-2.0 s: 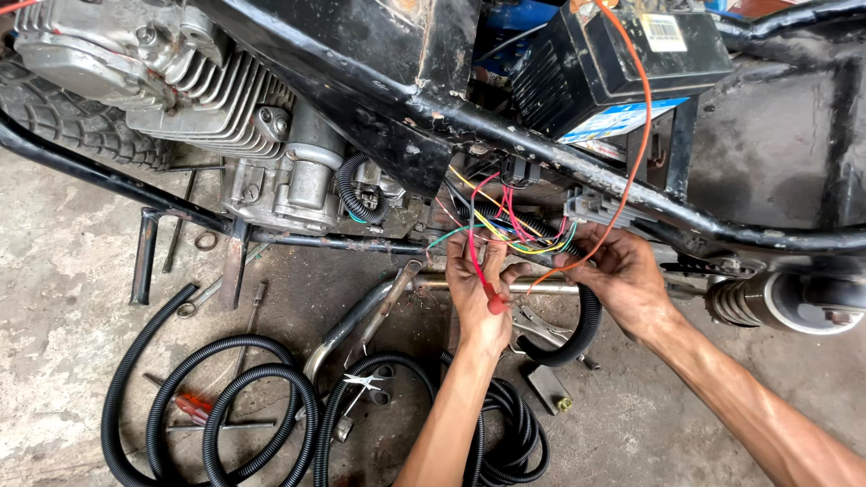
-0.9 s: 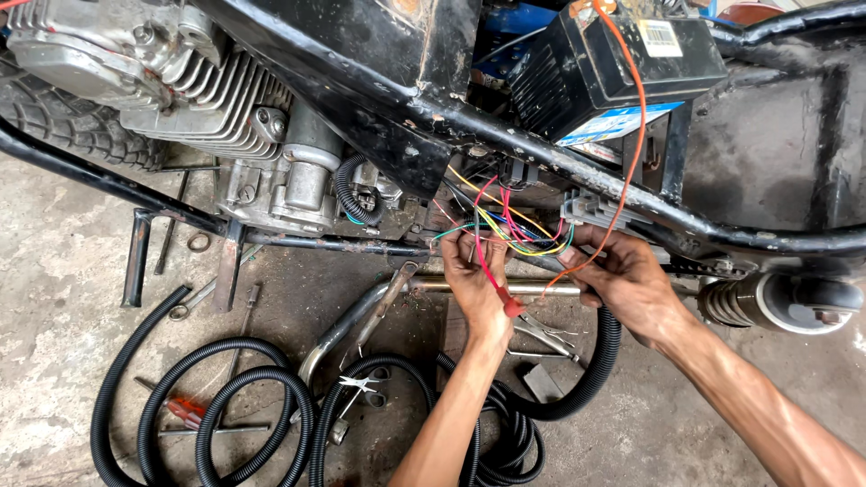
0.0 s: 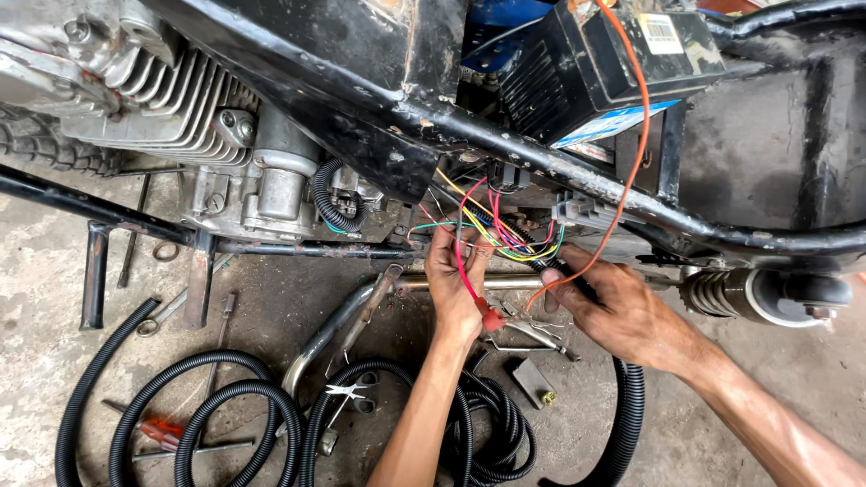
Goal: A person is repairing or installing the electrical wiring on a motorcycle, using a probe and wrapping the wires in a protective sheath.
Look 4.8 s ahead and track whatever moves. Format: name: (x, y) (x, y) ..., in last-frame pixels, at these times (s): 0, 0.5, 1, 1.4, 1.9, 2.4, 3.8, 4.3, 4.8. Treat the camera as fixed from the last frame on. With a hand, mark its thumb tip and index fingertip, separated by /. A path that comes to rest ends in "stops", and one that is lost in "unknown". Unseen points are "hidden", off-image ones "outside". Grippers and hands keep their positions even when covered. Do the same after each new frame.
black corrugated wire sheath: (629, 386) (598, 351) (583, 354) (582, 349) (571, 346) (571, 332) (593, 336) (595, 352) (581, 353)
left hand: (491, 236)/(470, 217) (499, 243)/(470, 215) (530, 248)/(502, 230) (530, 240)/(513, 223) (521, 234)/(508, 221) (527, 234)/(511, 220) (454, 227)/(452, 220) (452, 221)/(447, 214) (429, 238)/(433, 225)
right hand: (554, 279)/(544, 266) (539, 264)/(528, 281) (543, 261)/(532, 275) (548, 255)/(536, 262) (535, 254)/(530, 250) (530, 247)/(534, 248) (558, 254)/(549, 248) (538, 240)/(536, 259) (539, 240)/(539, 249)

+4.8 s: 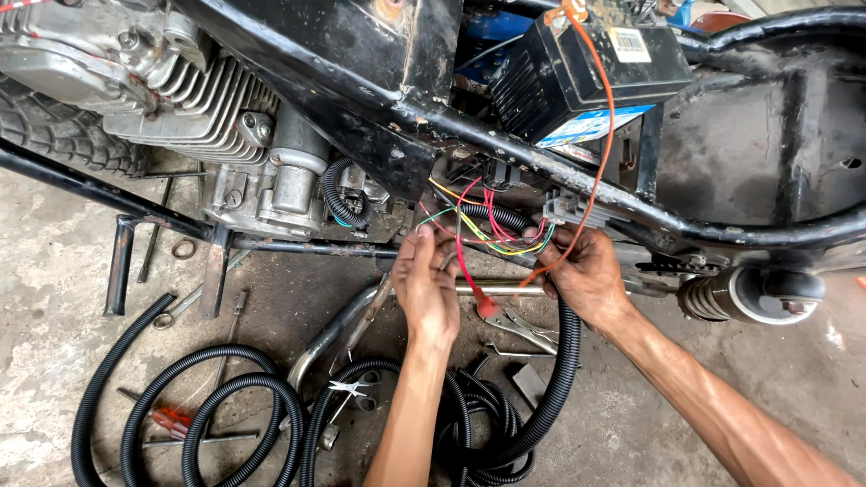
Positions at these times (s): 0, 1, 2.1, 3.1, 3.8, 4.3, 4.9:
black corrugated wire sheath: (568, 345) (564, 339) (553, 333) (542, 295) (561, 307) (559, 318) (557, 304)
left hand: (427, 233)/(432, 222) (450, 216)/(443, 202) (485, 221)/(446, 205) (499, 220)/(489, 206) (496, 234)/(494, 216) (509, 227)/(498, 211) (513, 226)/(492, 208)
right hand: (530, 237)/(531, 247) (528, 235)/(534, 240) (523, 227)/(518, 234) (512, 220)/(517, 221) (530, 226)/(536, 229) (532, 234)/(538, 241) (519, 227)/(524, 222)

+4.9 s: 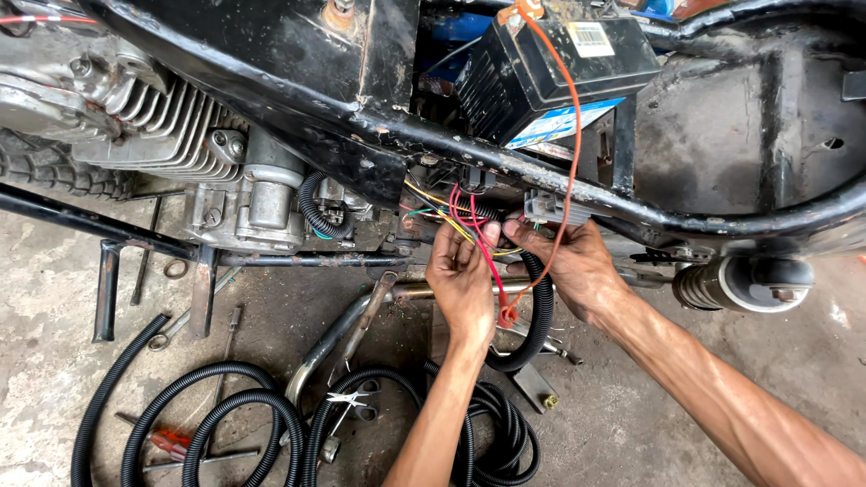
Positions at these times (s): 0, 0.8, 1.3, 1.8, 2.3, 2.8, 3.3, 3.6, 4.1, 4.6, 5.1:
left hand: (495, 227)/(473, 210) (481, 219)/(474, 222) (481, 220)/(485, 227) (480, 208)/(486, 210) (455, 211)/(464, 241) (472, 217)/(477, 223) (496, 221)/(479, 203) (500, 216)/(486, 205) (507, 245)/(493, 214) (483, 219)/(477, 214) (468, 208)/(473, 225)
right hand: (500, 228)/(506, 222) (497, 220)/(508, 212) (498, 219)/(509, 213) (500, 216)/(505, 212) (494, 219)/(498, 210) (498, 223)/(510, 217) (509, 252)/(509, 229) (506, 251)/(511, 229) (514, 239)/(514, 236) (505, 229)/(510, 225) (496, 211)/(503, 218)

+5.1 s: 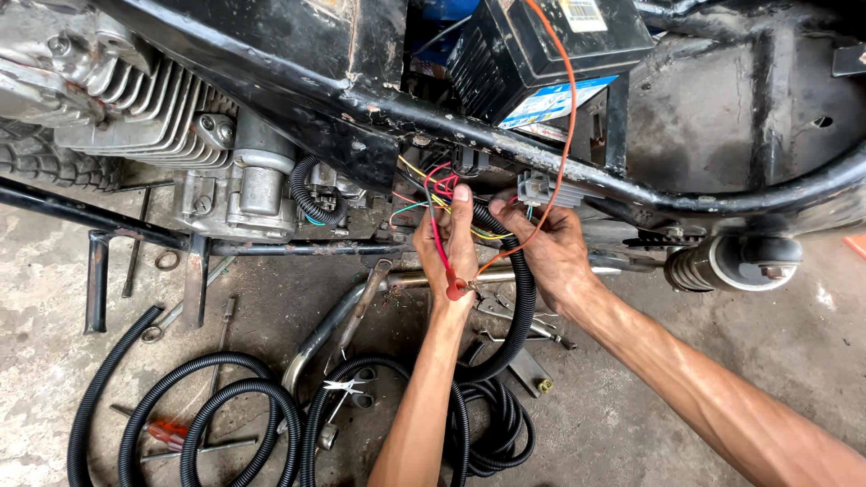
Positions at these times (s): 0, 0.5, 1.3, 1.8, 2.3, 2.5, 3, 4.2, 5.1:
black corrugated wire sheath: (524, 298) (522, 295) (541, 303) (566, 318) (595, 330) (595, 339) (591, 339) (573, 327) (577, 324)
left hand: (462, 194)/(467, 211) (459, 204)/(467, 221) (483, 212)/(473, 198) (502, 212)/(479, 186) (472, 224)/(466, 212) (465, 204)/(458, 187) (446, 201)/(442, 178) (493, 204)/(485, 181) (436, 198)/(435, 181)
right hand: (490, 196)/(497, 204) (475, 198)/(494, 196) (510, 237)/(510, 221) (513, 240)/(516, 218) (540, 238)/(539, 216) (538, 236)/(534, 215) (540, 229)/(533, 211) (535, 228)/(540, 210) (533, 234)/(535, 214)

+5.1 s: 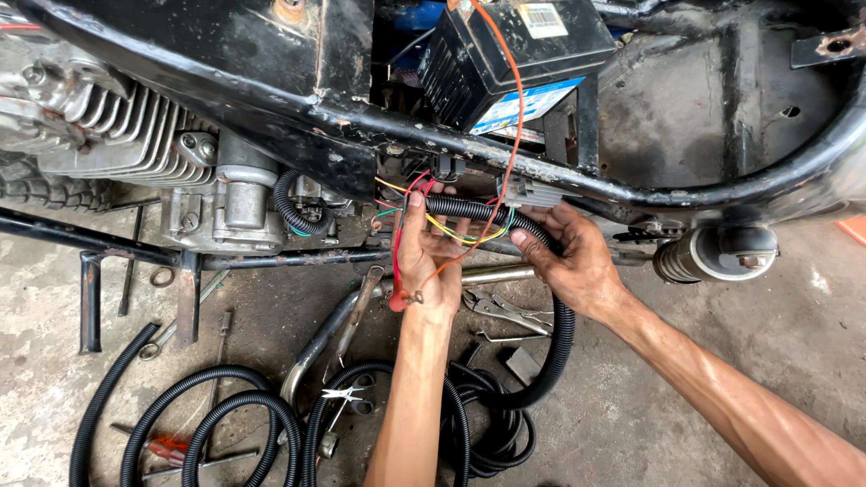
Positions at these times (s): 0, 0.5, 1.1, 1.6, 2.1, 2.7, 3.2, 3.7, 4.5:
black corrugated wire sheath: (563, 322) (564, 319) (567, 318) (568, 320) (567, 316) (579, 324) (500, 339) (511, 339) (493, 332)
bundle of coloured wires: (422, 210) (416, 210) (412, 209) (410, 213) (417, 213) (415, 211) (406, 210) stops
left hand: (418, 204)/(417, 187) (410, 205)/(403, 181) (406, 203)/(397, 181) (403, 219)/(391, 215) (415, 213)/(400, 200) (438, 229)/(433, 212) (424, 217)/(423, 207) (421, 220)/(418, 211) (421, 231)/(403, 217)
right hand: (516, 235)/(518, 215) (504, 231)/(506, 206) (508, 246)/(506, 221) (503, 236)/(508, 210) (508, 228)/(503, 210) (520, 242)/(518, 216) (468, 254)/(413, 206) (449, 241)/(412, 202) (436, 234)/(421, 206)

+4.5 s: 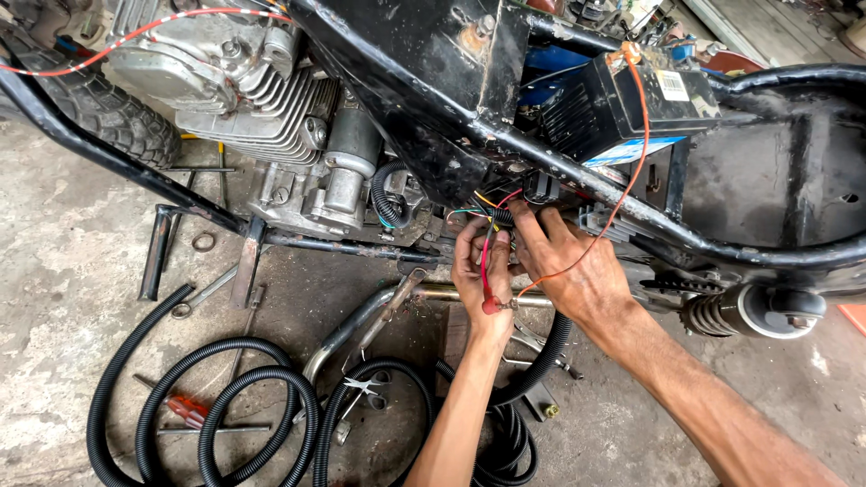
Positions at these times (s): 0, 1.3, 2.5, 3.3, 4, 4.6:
black corrugated wire sheath: (558, 335) (562, 333) (543, 322) (548, 322) (575, 334) (584, 323)
bundle of coloured wires: (489, 212) (500, 207) (495, 205) (496, 202) (512, 189) (527, 191)
left hand: (500, 235)/(483, 220) (489, 227)/(483, 222) (491, 207)/(480, 199) (487, 207)/(478, 194) (525, 195)/(495, 177) (552, 197)/(507, 169)
right hand: (524, 239)/(515, 212) (533, 240)/(522, 208) (524, 234)/(535, 215) (521, 228)/(526, 210) (538, 221)/(548, 206) (553, 221)/(560, 195)

